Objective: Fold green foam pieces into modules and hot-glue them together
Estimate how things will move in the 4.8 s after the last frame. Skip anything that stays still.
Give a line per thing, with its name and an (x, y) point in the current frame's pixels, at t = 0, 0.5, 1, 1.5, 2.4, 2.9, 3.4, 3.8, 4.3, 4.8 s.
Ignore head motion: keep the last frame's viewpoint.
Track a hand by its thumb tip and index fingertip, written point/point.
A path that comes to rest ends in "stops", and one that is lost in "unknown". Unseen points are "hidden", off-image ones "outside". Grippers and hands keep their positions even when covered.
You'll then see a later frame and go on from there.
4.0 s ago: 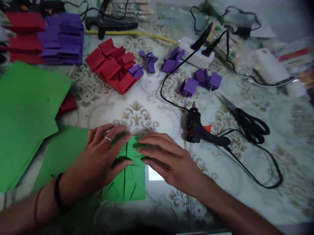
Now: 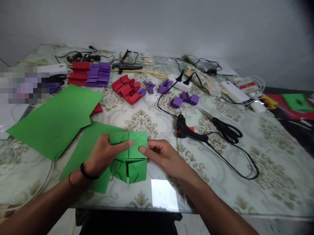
folded green foam module: (129, 155) (130, 154) (132, 161) (133, 165) (134, 166) (135, 168) (138, 171) (138, 169) (144, 162) (145, 165)
left hand: (135, 144)/(131, 147) (126, 136)/(132, 129) (130, 143)/(137, 141) (129, 139)/(137, 139) (127, 139)/(137, 136) (128, 148)/(135, 148) (125, 166)/(131, 157) (125, 162)/(128, 160) (129, 160)/(125, 157) (134, 161)/(131, 158)
right hand: (137, 149)/(146, 160) (143, 144)/(138, 141) (140, 150)/(140, 148) (140, 157)/(144, 157) (139, 154)/(138, 155) (136, 155)/(133, 152) (140, 152)/(141, 156) (134, 156)/(145, 152) (153, 143)/(150, 134) (154, 147)/(145, 136)

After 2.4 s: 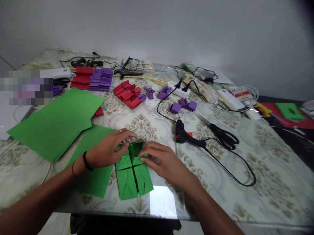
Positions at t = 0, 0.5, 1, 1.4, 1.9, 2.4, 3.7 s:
folded green foam module: (133, 170) (135, 171) (137, 175) (137, 173) (144, 166) (145, 169) (137, 165)
left hand: (127, 142)/(137, 140) (127, 152)/(135, 151) (124, 169)/(131, 160) (124, 166)/(127, 163) (129, 163)/(125, 161) (133, 165)/(130, 162) (121, 142)/(122, 144)
right hand: (139, 158)/(138, 158) (136, 159)/(133, 155) (140, 155)/(140, 160) (134, 160)/(145, 156) (153, 147)/(150, 138) (153, 151)/(145, 140) (138, 144)/(137, 143)

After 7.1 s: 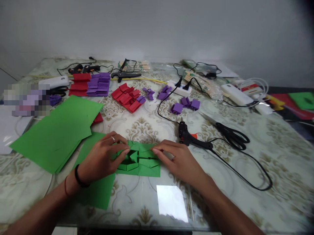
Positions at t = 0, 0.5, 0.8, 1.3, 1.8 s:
left hand: (128, 149)/(130, 151) (115, 148)/(131, 143) (117, 149)/(132, 144) (120, 151)/(126, 152) (126, 158)/(129, 155)
right hand: (153, 148)/(151, 155) (150, 153)/(145, 156) (142, 165)/(138, 163) (139, 164)/(138, 162) (139, 160)/(137, 162)

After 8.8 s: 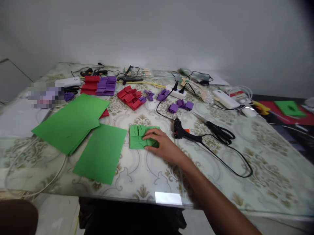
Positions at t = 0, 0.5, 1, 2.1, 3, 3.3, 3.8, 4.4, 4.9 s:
folded green foam module: (143, 137) (143, 137) (144, 137) (147, 127) stops
small green foam sheet: hidden hidden (81, 129) (145, 140) (143, 138) (142, 142) (144, 144) (145, 144) (146, 148)
right hand: (145, 147)/(143, 141) (144, 147)/(142, 141) (146, 143)/(143, 139) (147, 149)/(144, 138) (148, 142)/(147, 149) (147, 142)/(152, 151) (147, 142)/(157, 148) (147, 140)/(151, 147) (149, 140)/(150, 149)

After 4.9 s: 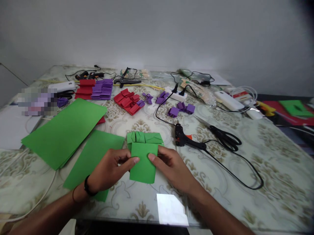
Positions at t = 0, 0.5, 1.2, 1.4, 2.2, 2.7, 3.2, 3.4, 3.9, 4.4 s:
left hand: (139, 158)/(129, 170) (141, 160)/(137, 170) (138, 158)/(123, 169) stops
right hand: (147, 154)/(148, 163) (146, 157)/(146, 163) (147, 153)/(160, 167) (147, 153)/(164, 167) (147, 153)/(164, 166) (147, 153)/(163, 166) (148, 151)/(161, 165) (149, 150)/(163, 165) (152, 146)/(158, 161) (148, 148)/(154, 160)

